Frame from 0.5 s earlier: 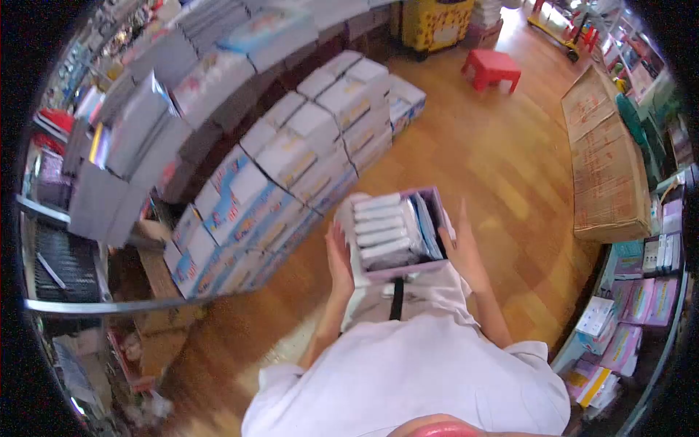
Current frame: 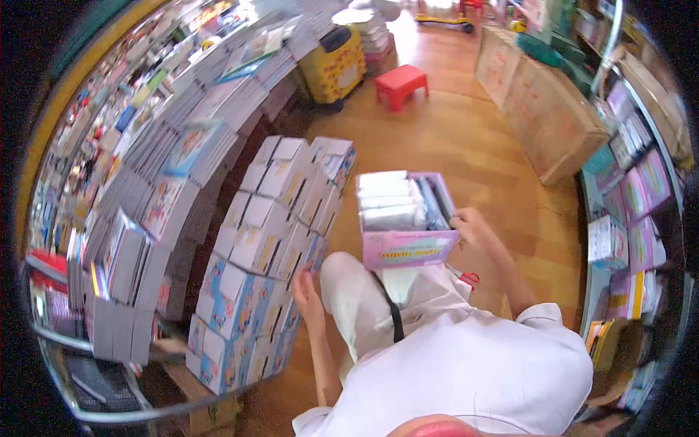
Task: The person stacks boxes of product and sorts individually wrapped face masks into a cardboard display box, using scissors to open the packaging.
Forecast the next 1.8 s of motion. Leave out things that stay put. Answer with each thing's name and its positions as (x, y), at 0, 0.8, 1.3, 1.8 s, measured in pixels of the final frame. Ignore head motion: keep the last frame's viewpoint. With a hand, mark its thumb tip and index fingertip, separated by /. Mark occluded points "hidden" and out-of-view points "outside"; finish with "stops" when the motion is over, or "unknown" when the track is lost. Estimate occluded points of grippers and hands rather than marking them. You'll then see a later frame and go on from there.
pink display box of wrapped face masks: (405, 220) (599, 269) (605, 290) (605, 289)
left hand: (306, 274)/(307, 266) (346, 242)/(342, 242) stops
right hand: (451, 221)/(452, 229) (602, 300)/(593, 307) (607, 311)/(601, 319) (607, 308)/(601, 314)

